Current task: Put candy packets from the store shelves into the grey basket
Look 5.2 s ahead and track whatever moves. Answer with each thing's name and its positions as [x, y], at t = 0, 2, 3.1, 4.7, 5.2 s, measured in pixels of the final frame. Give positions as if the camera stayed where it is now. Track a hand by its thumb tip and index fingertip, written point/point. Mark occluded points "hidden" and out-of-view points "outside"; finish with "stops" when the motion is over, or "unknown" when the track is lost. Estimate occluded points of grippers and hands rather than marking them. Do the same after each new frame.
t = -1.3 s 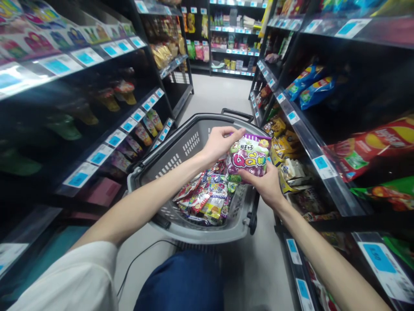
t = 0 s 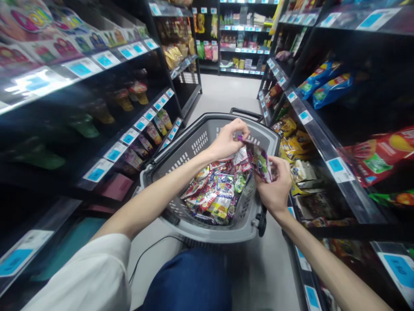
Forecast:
purple QQ grape candy packet: [257, 161] [242, 169] [227, 174] [282, 290] [285, 291]
left hand: [243, 142]/[243, 141] [238, 177]/[237, 165] [228, 180]/[232, 165] unknown
right hand: [256, 170]/[263, 160] [246, 175]/[247, 169] [237, 183]/[237, 168] [274, 282]/[280, 283] [281, 286]/[283, 280]

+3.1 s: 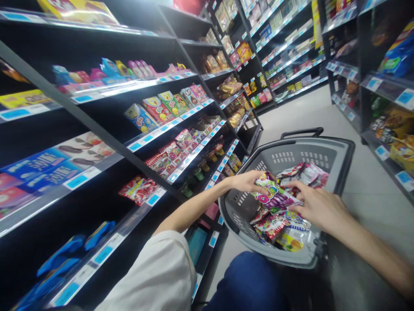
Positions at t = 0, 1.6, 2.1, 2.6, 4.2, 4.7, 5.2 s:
purple QQ grape candy packet: [274, 194] outside outside outside outside hidden hidden
right hand: [292, 205]/[287, 188] outside outside outside outside outside [390, 192]/outside

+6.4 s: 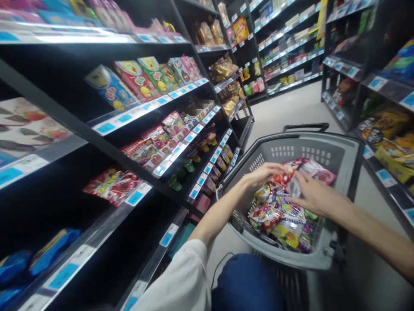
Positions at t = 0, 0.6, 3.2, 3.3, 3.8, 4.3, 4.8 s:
red QQ candy packet: [285, 180] [291, 171] [141, 149] [140, 149] [140, 146] [143, 152] [143, 152]
red QQ candy packet: hidden hidden hidden hidden hidden [287, 196] [279, 209]
left hand: [282, 176]/[285, 175] [279, 158]/[273, 152] [160, 157]/[153, 159] [161, 156]/[154, 160] [165, 158]/[156, 162] [257, 189]/[260, 170] [267, 215]/[268, 209]
right hand: [287, 194]/[291, 174] [297, 170]/[296, 169] [300, 200]/[299, 201] [298, 200]/[298, 201] [298, 202]/[300, 202] [285, 196]/[295, 201] [270, 196]/[267, 198]

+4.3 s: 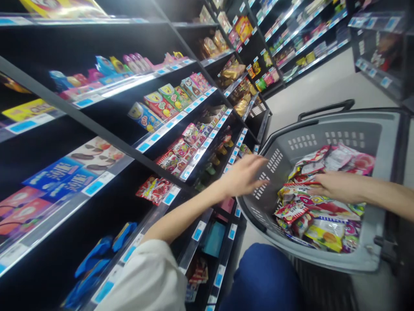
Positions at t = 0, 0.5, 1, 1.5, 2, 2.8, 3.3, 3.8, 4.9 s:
red QQ candy packet: [304, 187] [293, 200] [194, 147] [174, 155] [173, 159] [179, 151] [174, 163] hidden hidden
left hand: [268, 182]/[270, 163] [286, 208]/[288, 203] [197, 157]/[196, 153] [170, 165]/[167, 157] [175, 166]/[170, 159] [177, 166]/[173, 157] [286, 193]/[292, 190] [299, 211]/[303, 212] [291, 148]/[303, 141]
right hand: [307, 188]/[320, 193] [287, 189]/[285, 192] unknown

